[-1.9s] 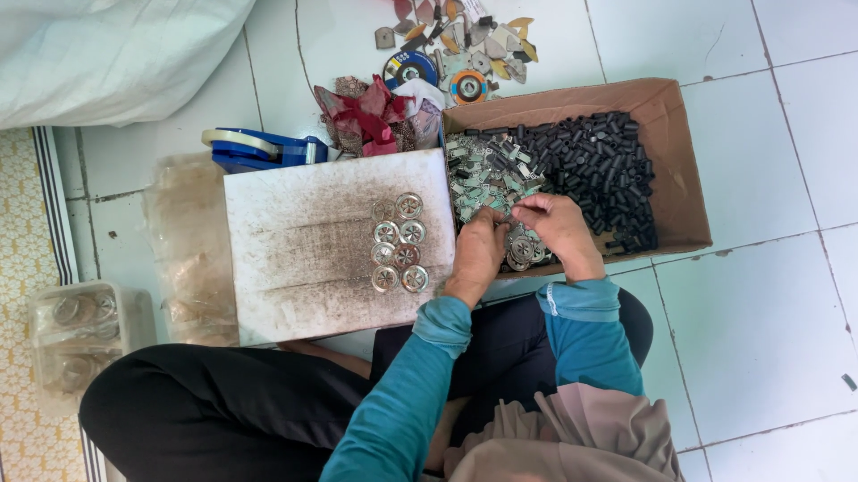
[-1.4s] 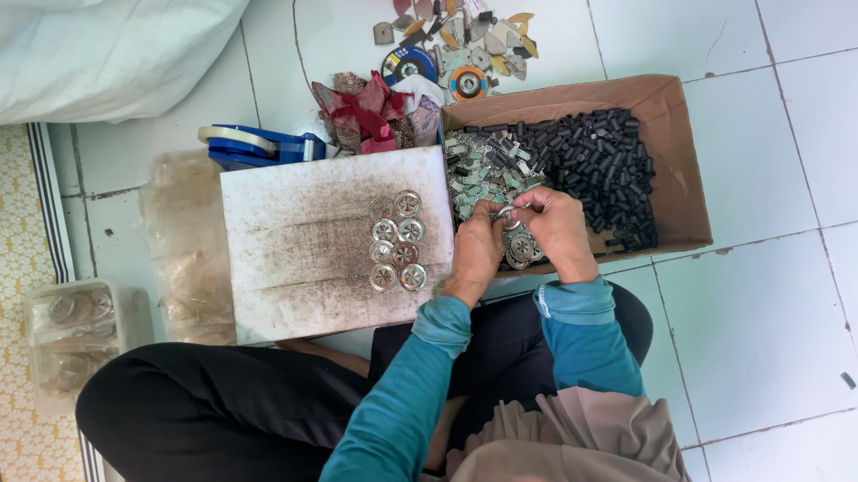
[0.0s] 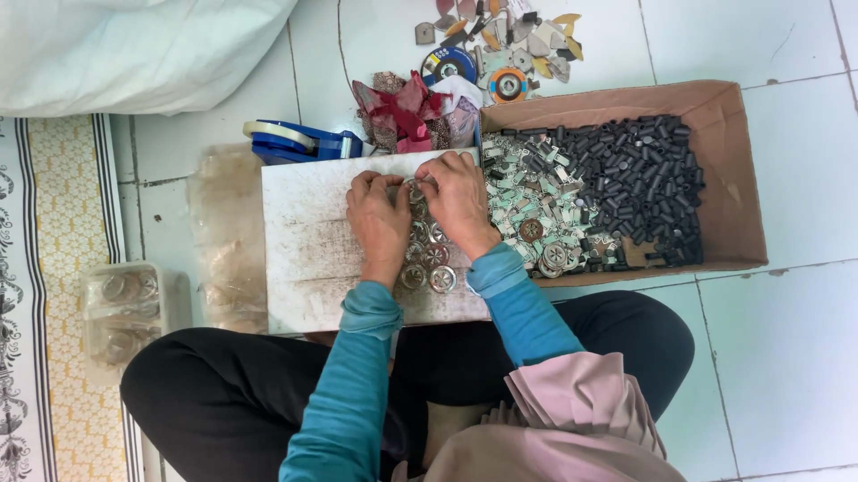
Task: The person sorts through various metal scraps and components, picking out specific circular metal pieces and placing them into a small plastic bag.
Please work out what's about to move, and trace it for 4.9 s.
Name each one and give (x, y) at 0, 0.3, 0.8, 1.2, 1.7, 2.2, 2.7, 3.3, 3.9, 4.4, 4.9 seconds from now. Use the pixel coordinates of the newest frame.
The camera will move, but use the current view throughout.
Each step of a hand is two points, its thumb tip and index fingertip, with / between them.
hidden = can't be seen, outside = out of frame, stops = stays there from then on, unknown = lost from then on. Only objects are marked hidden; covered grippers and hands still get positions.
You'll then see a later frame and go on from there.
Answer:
small clear plastic bag: (229, 238) (229, 238) (229, 238) (229, 238) (229, 238) (229, 238) (229, 238) (229, 238) (229, 238) (243, 205) (203, 229)
round silver metal disc: hidden hidden hidden (539, 211) (528, 178) (439, 187) (438, 186) (467, 193) stops
left hand: (408, 188)/(399, 183) (415, 184)/(406, 175) (515, 232)/(517, 228) (516, 226)/(518, 219) (528, 205)/(519, 171) (423, 217)/(427, 195) (438, 223)/(432, 199) (422, 249)/(417, 229) (276, 231)/(270, 218) (258, 228)/(249, 225) (197, 223)/(200, 220)
right hand: (420, 186)/(420, 177) (452, 179)/(453, 174) (533, 210)/(537, 211) (543, 218)/(529, 211) (540, 179)/(526, 170) (447, 185)/(441, 169) (445, 185)/(436, 176) (433, 226)/(427, 218) (370, 320)/(364, 313) (385, 327)/(372, 317) (391, 325)/(377, 316)

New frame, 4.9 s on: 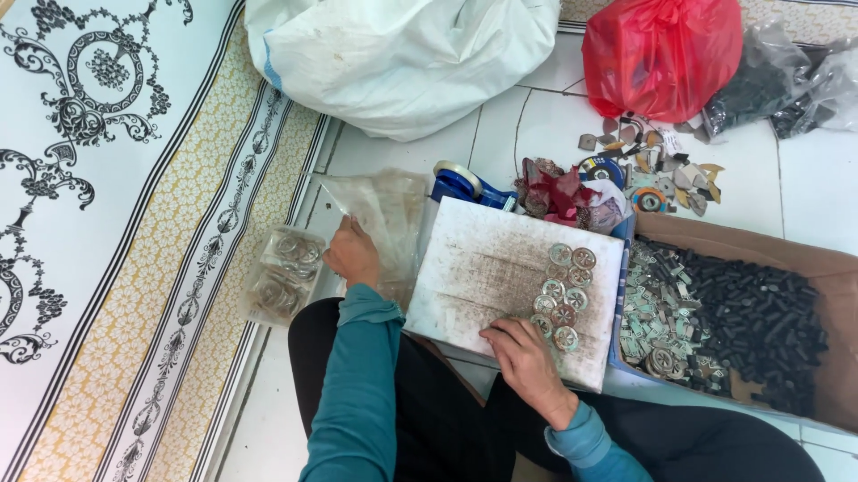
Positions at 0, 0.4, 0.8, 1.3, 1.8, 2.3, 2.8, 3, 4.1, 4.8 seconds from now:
small clear plastic bag: (379, 221) (397, 218) (486, 298) (519, 352) (538, 290) (565, 189) (532, 231) (519, 246) (515, 277) (522, 251)
round silver metal disc: (560, 254) (560, 254) (560, 254) (560, 254) (560, 254) (560, 254) (560, 254) (573, 248) (587, 243) (520, 252)
left hand: (354, 222)/(353, 222) (370, 218)/(381, 199) (447, 262)/(456, 247) (508, 332)/(525, 338) (522, 267)/(529, 254) (558, 216)/(551, 184) (503, 216)/(524, 202) (511, 226)/(528, 212) (508, 231)/(510, 228) (496, 204)/(506, 200)
right hand: (493, 344)/(484, 332) (486, 338)/(482, 322) (506, 330)/(505, 336) (600, 303)/(559, 290) (610, 274)/(601, 275) (529, 233)/(543, 232) (576, 240)/(588, 226) (571, 256)/(581, 242) (575, 242)/(596, 218) (580, 261)/(589, 228)

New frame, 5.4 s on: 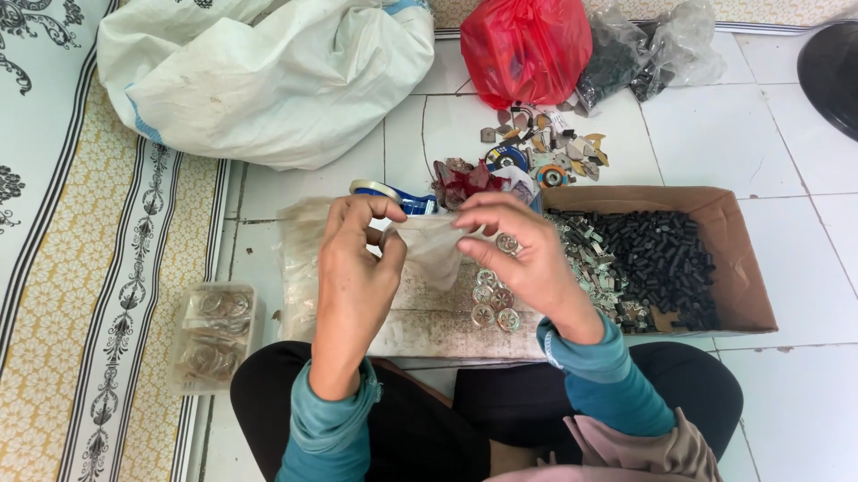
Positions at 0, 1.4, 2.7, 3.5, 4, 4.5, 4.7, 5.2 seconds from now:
small clear plastic bag: (432, 250) (436, 290) (444, 261) (446, 260) (447, 251) (439, 266) (448, 254) (447, 255)
round silver metal disc: (505, 263) (505, 263) (504, 261) (509, 231) hidden hidden hidden hidden
dull tarnished metal disc: (485, 262) (485, 262) (485, 262) (485, 262) (485, 262) (480, 264) (482, 261) (504, 212)
left hand: (385, 236)/(402, 216) (396, 280)/(439, 255) (405, 258)/(435, 230) (416, 257)/(435, 229) (409, 252)/(437, 215) (414, 261)/(434, 228) (408, 260)/(436, 216) (407, 251)/(427, 214)
right hand: (461, 244)/(452, 227) (496, 249)/(512, 238) (501, 267)/(507, 253) (518, 234)/(521, 218) (492, 210)/(489, 197) (473, 265)/(490, 256) (474, 264)/(492, 254) (508, 209)/(516, 200)

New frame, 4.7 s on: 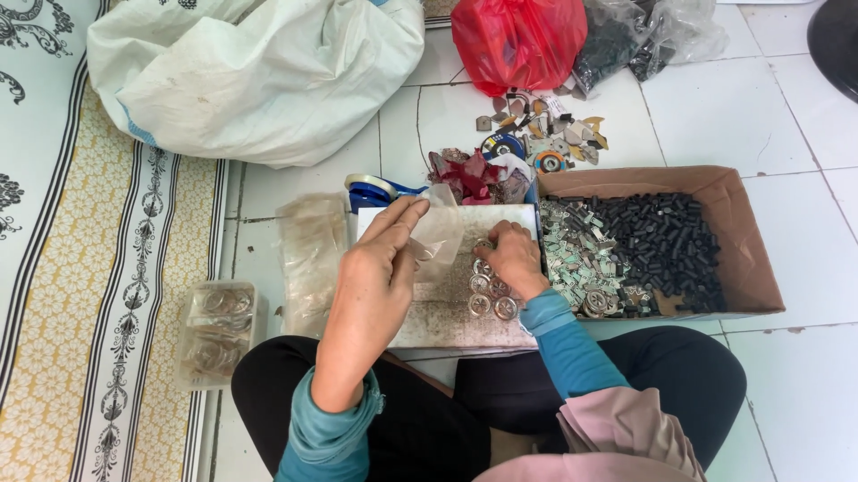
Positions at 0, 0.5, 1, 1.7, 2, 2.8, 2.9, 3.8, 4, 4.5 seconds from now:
dull tarnished metal disc: (484, 248) (498, 196) hidden hidden hidden hidden hidden hidden hidden hidden
round silver metal disc: (507, 268) (507, 268) (507, 268) (507, 268) (507, 268) (507, 268) (507, 268) (509, 266) (517, 255) (447, 214)
left hand: (398, 244)/(424, 199) (400, 237)/(419, 199) (387, 231)/(407, 194) (391, 223)/(409, 184) (397, 237)/(412, 197) (385, 241)/(401, 196) (383, 236)/(399, 186) (393, 234)/(408, 194) (394, 239)/(407, 198) (405, 240)/(418, 199)
right hand: (476, 251)/(493, 240) (503, 193)/(510, 183) (483, 192)/(488, 183) (490, 265)/(479, 254) (488, 261)/(486, 250) (490, 207)/(489, 197) (502, 224)/(498, 212) (509, 274)/(514, 256) (514, 264)/(515, 249) (452, 216)/(455, 187)

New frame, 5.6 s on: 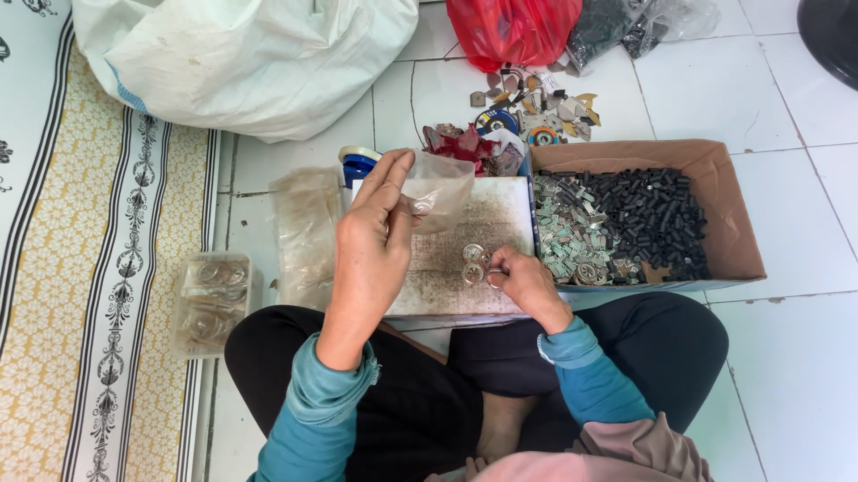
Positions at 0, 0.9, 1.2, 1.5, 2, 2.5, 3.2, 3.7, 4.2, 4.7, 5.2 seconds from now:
small clear plastic bag: (437, 191) (425, 185) (420, 189) (424, 194) (422, 212) (415, 163) (422, 213) (427, 213) (442, 153) (437, 181) (433, 216)
round silver metal disc: (473, 253) (473, 253) (473, 253) (473, 253) (473, 253) (473, 253) (473, 253) (473, 253) (478, 258) (490, 254) (502, 199)
rusty round metal disc: (490, 262) (490, 262) (489, 257) (491, 249) (411, 197) hidden hidden hidden hidden hidden hidden
round silver metal disc: (472, 273) (472, 273) (472, 273) (472, 273) (472, 273) (470, 276) (474, 272) (412, 191) hidden hidden hidden
left hand: (398, 201)/(410, 150) (389, 189)/(399, 141) (390, 198)/(397, 151) (393, 213)/(403, 163) (394, 216)/(400, 171) (391, 189)/(393, 137) (393, 215)/(396, 173) (398, 214)/(400, 170) (415, 176)/(420, 122) (409, 206)/(416, 150) (405, 220)/(410, 171)
right hand: (487, 280)/(492, 270) (479, 221)/(479, 208) (490, 268)/(486, 244) (494, 252)/(491, 243) (436, 183)/(429, 169) (469, 275)/(475, 257) (469, 277)/(472, 266) (442, 180)/(444, 156) (478, 267)/(478, 242) (488, 264)/(489, 250) (510, 203)/(518, 187)

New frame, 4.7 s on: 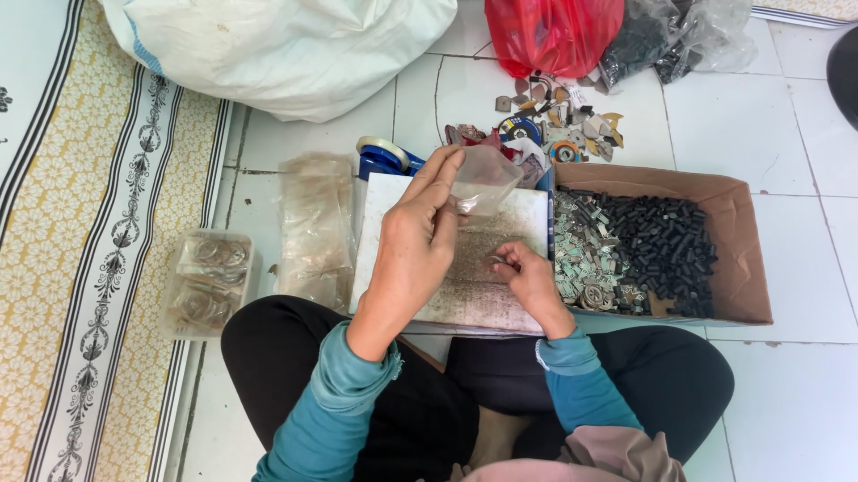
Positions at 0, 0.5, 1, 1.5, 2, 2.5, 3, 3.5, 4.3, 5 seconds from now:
small clear plastic bag: (481, 183) (464, 218) (435, 194) (445, 161) (454, 257) (460, 273) stops
round silver metal disc: (497, 260) (533, 210) hidden hidden hidden hidden hidden hidden hidden hidden
left hand: (445, 206)/(462, 148) (434, 218)/(446, 168) (405, 202)/(418, 157) (379, 212)/(382, 179) (427, 248)/(429, 221) (446, 268)/(450, 261) (442, 263)/(446, 259) (454, 256)/(445, 233) (433, 267)/(439, 250) (434, 325)/(455, 283)
right hand: (494, 270)/(496, 255) (539, 214)/(550, 199) (438, 220)/(431, 196) (464, 180)/(460, 181) (474, 339)/(466, 333) (463, 237)/(465, 215) (464, 233)/(465, 218) (466, 229)/(461, 219) (488, 235)/(476, 228) (493, 325)/(458, 283)

